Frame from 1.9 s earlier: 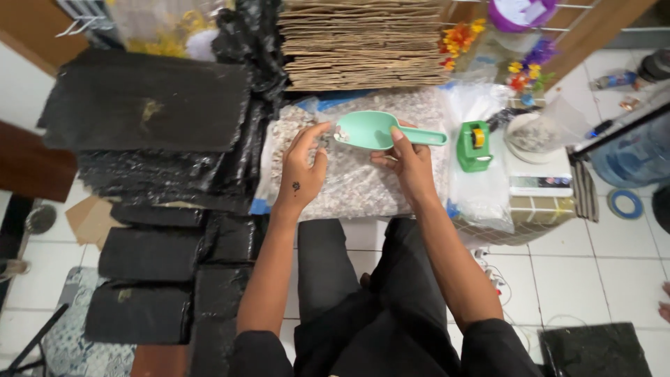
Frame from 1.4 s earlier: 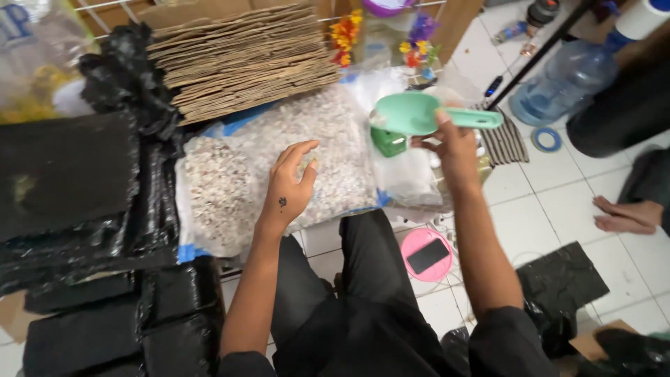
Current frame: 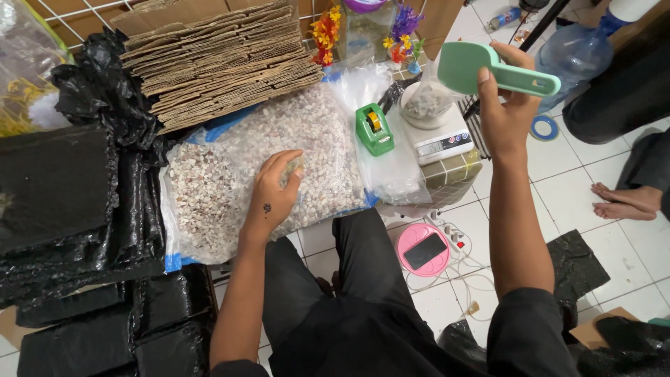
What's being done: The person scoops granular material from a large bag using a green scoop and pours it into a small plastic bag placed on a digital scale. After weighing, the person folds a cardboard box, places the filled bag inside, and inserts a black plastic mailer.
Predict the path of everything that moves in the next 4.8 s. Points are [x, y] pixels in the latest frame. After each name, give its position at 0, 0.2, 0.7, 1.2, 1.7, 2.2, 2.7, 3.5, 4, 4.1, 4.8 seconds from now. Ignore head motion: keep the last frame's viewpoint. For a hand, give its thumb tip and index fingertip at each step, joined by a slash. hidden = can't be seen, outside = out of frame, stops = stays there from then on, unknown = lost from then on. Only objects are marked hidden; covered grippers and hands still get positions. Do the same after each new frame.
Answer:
mint green plastic scoop: [486, 71] [478, 73] [459, 71] [459, 80] [462, 83] [464, 83] [468, 85] [506, 68] [475, 82] [449, 89] [103, 238]
left hand: [297, 174]/[300, 154] [291, 176]/[295, 155] [321, 165]/[328, 144] [369, 153]/[378, 134] [400, 120]/[410, 95] [406, 123]/[414, 99] [409, 127]/[413, 101] [407, 120]/[413, 89] [372, 135]/[377, 108] [344, 141]/[348, 116] [183, 211]/[178, 191]
right hand: [481, 72]/[495, 47] [475, 75]/[489, 51] [458, 80]/[460, 59] [457, 82]/[459, 73] [461, 83]/[457, 78] [461, 85]/[462, 76] [472, 85]/[465, 80] [523, 70]/[504, 69] [496, 78]/[483, 82] [471, 77]/[464, 84] [206, 193]/[184, 170]

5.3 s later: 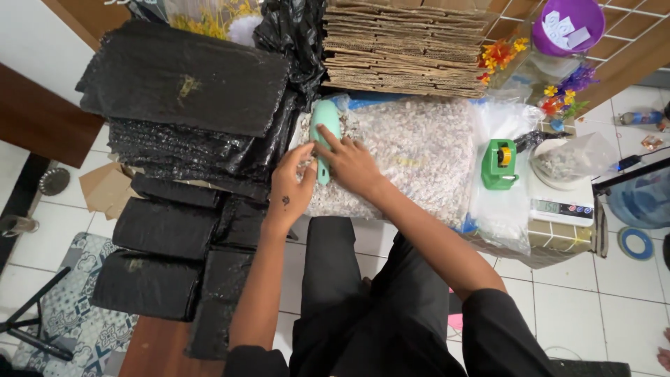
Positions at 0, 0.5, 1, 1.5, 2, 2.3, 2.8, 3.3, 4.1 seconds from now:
mint green plastic scoop: [325, 134] [340, 129] stops
small brown cardboard box: hidden [392, 90] [408, 90] [437, 101] [450, 93] [463, 120] [448, 165] [453, 164] [453, 152]
left hand: [313, 161]/[313, 142] [336, 161]/[338, 145] [401, 79]/[396, 77] [412, 49]/[411, 48] [373, 72]/[374, 49] [437, 110]/[420, 95] [451, 123]/[427, 129] [427, 127]/[416, 119] [408, 160]/[416, 103]
right hand: [336, 162]/[313, 142] [391, 104]/[391, 96] [423, 92]/[424, 94] [450, 111]/[452, 111] [524, 114]/[531, 100] [517, 147]/[521, 114] [463, 188]/[457, 150] [480, 162]/[479, 138] [502, 140]/[511, 96]

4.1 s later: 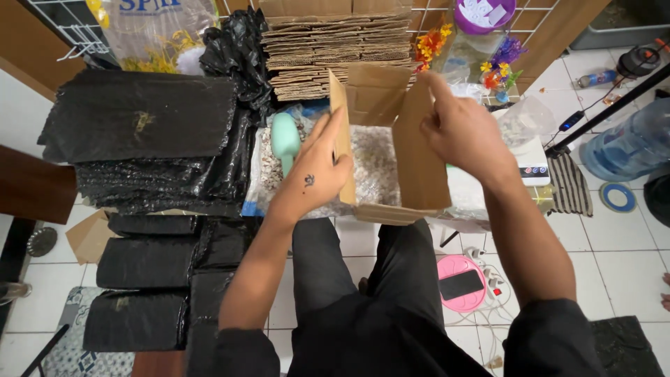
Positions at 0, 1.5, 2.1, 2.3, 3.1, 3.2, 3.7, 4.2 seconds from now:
small brown cardboard box: [385, 145] [396, 152] [395, 148] stops
left hand: [344, 159]/[343, 107] [399, 121]/[392, 94] [389, 82]/[391, 83] [387, 75]/[388, 76] [400, 94]/[397, 90] [403, 103]/[402, 94] [386, 105]/[398, 71] [389, 118]/[397, 105]
right hand: [427, 125]/[425, 85] [421, 148]/[427, 98] [431, 196]/[434, 138] [433, 199]/[429, 143] [400, 190]/[402, 153] [402, 188]/[404, 156] [401, 185]/[404, 152] [400, 181]/[408, 155]

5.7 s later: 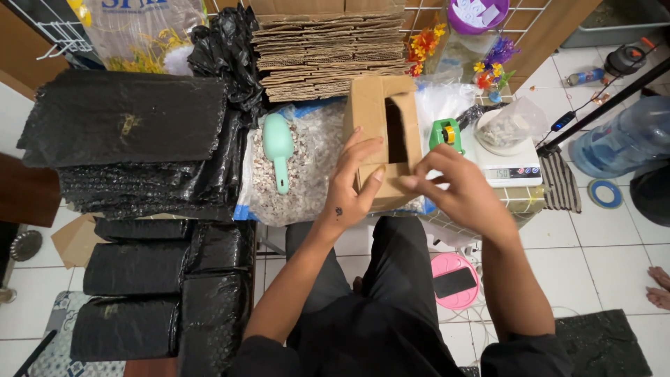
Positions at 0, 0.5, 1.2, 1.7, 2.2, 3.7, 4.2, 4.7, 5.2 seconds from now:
small brown cardboard box: [382, 141] [380, 141] [386, 109] [382, 133] [377, 146] [378, 158] [379, 158] [375, 155] [377, 153]
left hand: [383, 168]/[384, 144] [380, 171]/[347, 131] [364, 177]/[337, 126] [321, 156]/[337, 144] [358, 153]/[344, 138] [383, 228]/[366, 194] [381, 221]/[357, 197] [375, 200]/[342, 150] [381, 217]/[364, 172]
right hand: [405, 184]/[420, 183] [395, 155]/[406, 125] [392, 177]/[437, 144] [429, 159]/[419, 158] [405, 140]/[420, 124] [389, 132]/[393, 104] [392, 119]/[400, 108] [389, 103]/[412, 74] [399, 122]/[408, 96]

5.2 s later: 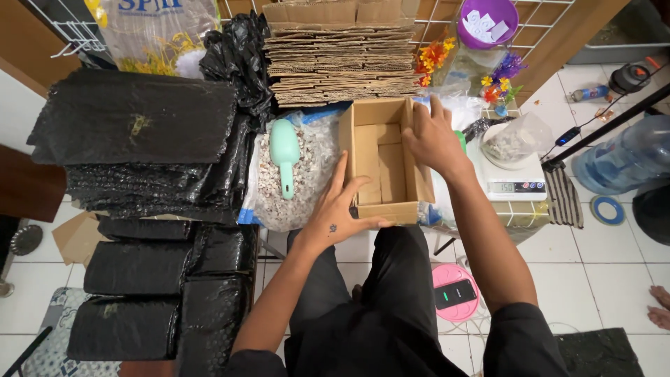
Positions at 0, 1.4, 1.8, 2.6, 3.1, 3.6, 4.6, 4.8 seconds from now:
black plastic bag: hidden hidden [245, 107] [245, 107] [254, 101] [257, 103] [397, 110] [426, 127]
left hand: [387, 226]/[372, 181] [388, 210]/[376, 181] [370, 197]/[349, 164] [355, 203]/[359, 162] [271, 80]/[262, 79] [273, 87]/[267, 90] [417, 219]/[427, 179] [375, 138]/[380, 128]
right hand: [407, 133]/[417, 108] [392, 121]/[400, 96] [399, 117]/[419, 90] [399, 133]/[407, 94] [407, 127]/[412, 101] [405, 130]/[410, 105] [425, 133]/[420, 95] [467, 139]/[458, 109]

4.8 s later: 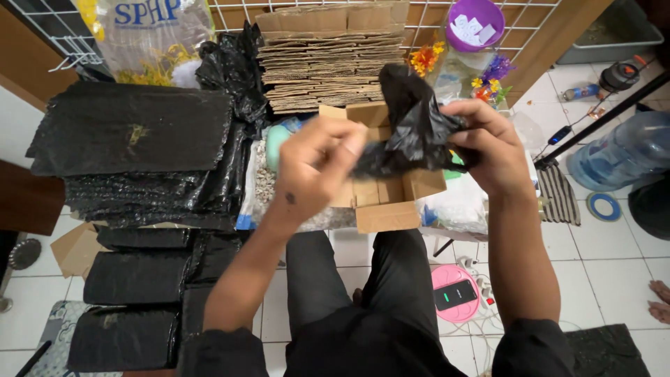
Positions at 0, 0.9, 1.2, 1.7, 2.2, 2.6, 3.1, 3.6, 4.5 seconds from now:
black plastic bag: [414, 128] [417, 164] [415, 158] [399, 150] [391, 154] [391, 157] [408, 160] [402, 162] [393, 162]
left hand: [363, 140]/[368, 129] [351, 143]/[348, 143] [343, 146]/[355, 135] [340, 138]/[342, 126] [330, 150]/[334, 135] [328, 155]/[331, 129] [354, 171]/[363, 149] [338, 136]/[341, 132] [334, 146]/[337, 130]
right hand: [455, 138]/[446, 109] [499, 112]/[492, 102] [500, 111]/[508, 102] [422, 161]/[429, 140] [407, 146]/[413, 140] [430, 116]/[430, 122] [439, 114]/[434, 125] [472, 183]/[463, 112] [472, 150]/[471, 125]

